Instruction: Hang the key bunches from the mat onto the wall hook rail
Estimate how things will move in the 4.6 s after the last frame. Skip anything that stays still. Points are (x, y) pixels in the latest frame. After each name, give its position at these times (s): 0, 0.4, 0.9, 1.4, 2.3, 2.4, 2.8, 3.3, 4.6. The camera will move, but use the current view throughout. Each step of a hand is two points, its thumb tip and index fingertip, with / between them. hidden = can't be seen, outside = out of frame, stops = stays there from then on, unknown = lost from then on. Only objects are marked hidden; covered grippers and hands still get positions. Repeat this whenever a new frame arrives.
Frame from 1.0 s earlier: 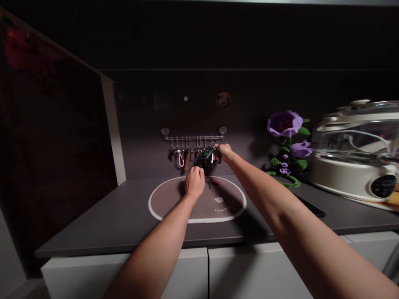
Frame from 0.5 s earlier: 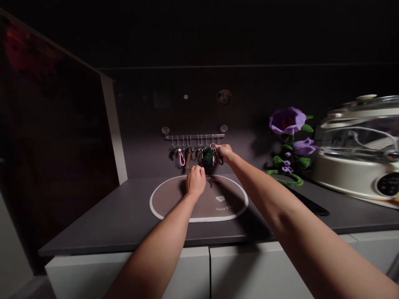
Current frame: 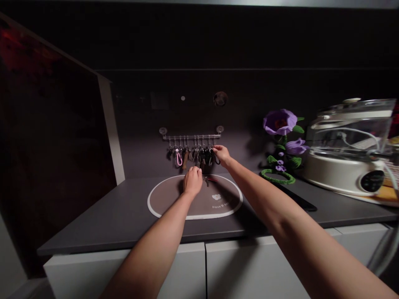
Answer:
key bunch with red tag: (208, 180) (207, 180) (205, 180) (205, 180) (206, 176) (208, 174) (217, 162) (218, 148) (217, 152)
left hand: (199, 170)/(200, 173) (200, 173)/(202, 175) (200, 178)/(201, 179) (199, 180)/(201, 181) (200, 174)/(202, 176) (200, 174)/(203, 175) (200, 175)/(204, 177) stops
right hand: (213, 149)/(213, 147) (212, 161)/(212, 159) (208, 178)/(207, 177) (207, 179)/(206, 180) (208, 169)/(208, 170) (209, 167)/(210, 168) (216, 155)/(217, 158) (219, 142)/(219, 142) (219, 150)/(219, 147)

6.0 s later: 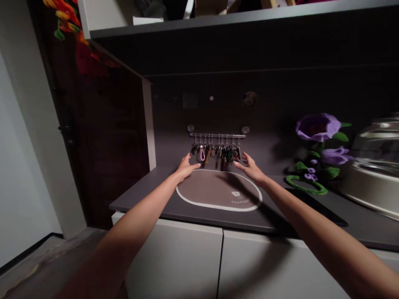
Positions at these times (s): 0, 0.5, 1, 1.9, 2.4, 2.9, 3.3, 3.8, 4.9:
key bunch with pink loop: (202, 154) (202, 154) (205, 154) (208, 140) (211, 133) (201, 168) (193, 181) (190, 183) (190, 183)
key bunch with tan leather strap: (209, 155) (209, 155) (210, 154) (214, 142) (215, 136) (205, 171) (196, 182) stops
key bunch with dark brown fob: (223, 159) (223, 159) (221, 160) hidden hidden hidden (216, 189) stops
key bunch with black-green tag: (229, 155) (229, 155) (228, 157) hidden hidden hidden (231, 183) hidden hidden
key bunch with red tag: (239, 154) (239, 154) hidden hidden hidden hidden hidden (231, 175) hidden
left hand: (200, 164)/(190, 153) (202, 147)/(201, 147) (206, 142)/(210, 145) (205, 136)/(209, 135) (210, 128)/(212, 127) (201, 162)/(200, 161) (197, 170)/(196, 171) (190, 169)/(189, 163) (189, 165)/(186, 181)
right hand: (235, 162)/(242, 152) (233, 148)/(233, 149) (231, 144)/(227, 147) unknown

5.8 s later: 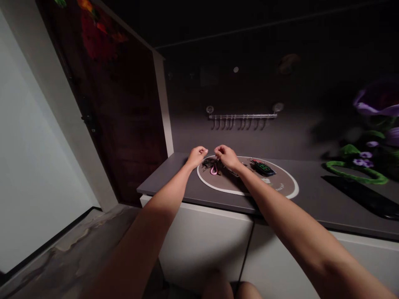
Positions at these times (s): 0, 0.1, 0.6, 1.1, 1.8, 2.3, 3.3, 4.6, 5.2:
small black-headed key bunch: (205, 164) (205, 164) (205, 164) (207, 164) (209, 161) (211, 158) (215, 130) (214, 134) (214, 134)
left hand: (208, 150)/(207, 154) (207, 154)/(207, 156) (206, 161)/(208, 162) (208, 159)/(209, 161) (208, 154)/(210, 156) (210, 152)/(210, 153) (207, 152)/(207, 157) stops
right hand: (215, 151)/(215, 153) (216, 155)/(215, 155) (213, 161)/(212, 162) (211, 163)/(210, 163) (212, 159)/(211, 158) (212, 154)/(213, 155) (218, 128)/(219, 127) (216, 131)/(216, 129) unknown

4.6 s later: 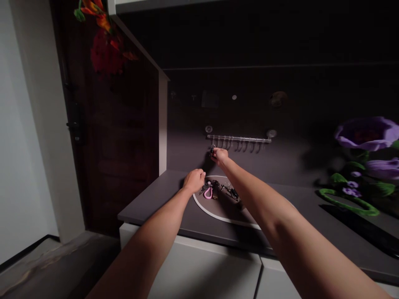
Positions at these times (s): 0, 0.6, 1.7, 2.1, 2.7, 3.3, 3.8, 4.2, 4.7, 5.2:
key bunch with pink loop: (208, 192) (208, 192) (208, 192) (208, 192) (207, 192) (207, 187) (206, 183) (205, 183) (210, 186) (211, 183)
left hand: (204, 173)/(204, 178) (205, 174)/(205, 179) (202, 183)/(203, 184) (200, 183)/(201, 185) (202, 178)/(203, 180) (202, 171)/(203, 173) (198, 167)/(200, 169) (200, 169)/(201, 170) (207, 171)/(207, 172) (211, 170)/(209, 171)

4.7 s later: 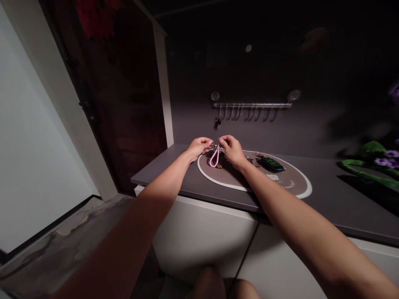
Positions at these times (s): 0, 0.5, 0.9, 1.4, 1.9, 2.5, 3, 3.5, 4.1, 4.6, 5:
key bunch with pink loop: (214, 156) (216, 153) (218, 150) (224, 138) (225, 124) (224, 127) (227, 129) stops
left hand: (213, 142)/(213, 143) (216, 141)/(214, 142) (217, 139)/(215, 140) (212, 138)/(212, 141) (214, 141)/(212, 145) (212, 142)/(211, 145) (212, 142)/(211, 147) (211, 145)/(212, 148) (212, 157)/(213, 156) (211, 156)/(212, 158) (208, 152)/(210, 155)
right hand: (221, 140)/(219, 141) (218, 140)/(218, 141) (219, 139)/(220, 141) (226, 127)/(227, 130) (230, 114)/(230, 114) (228, 117)/(228, 118) (228, 121)/(229, 120) unknown

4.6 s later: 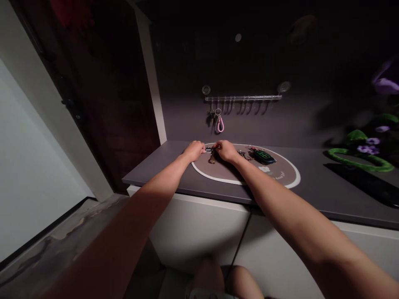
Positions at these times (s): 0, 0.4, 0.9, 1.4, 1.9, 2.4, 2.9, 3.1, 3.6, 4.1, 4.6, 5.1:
silver key bunch with metal clip: (209, 150) (208, 150) (209, 145) (209, 143) (211, 143) (212, 141) (216, 141) (219, 141) (224, 120) (225, 116) (224, 119) (225, 120)
left hand: (205, 151)/(205, 153) (201, 147)/(204, 151) (199, 141)/(204, 143) (202, 139)/(205, 141) (204, 140)/(207, 143) (206, 141)/(207, 143) (212, 144)/(211, 146) (212, 144)/(211, 147) (209, 145)/(209, 148) stops
right hand: (217, 150)/(213, 149) (217, 150)/(213, 149) (215, 144)/(214, 145) (214, 142)/(210, 142) (215, 143)/(214, 141) (217, 139)/(217, 140) (217, 135)/(219, 137) (220, 134)/(223, 135) (228, 114)/(229, 116) (227, 108)/(227, 108) (226, 111)/(226, 111) (226, 117)/(226, 114)

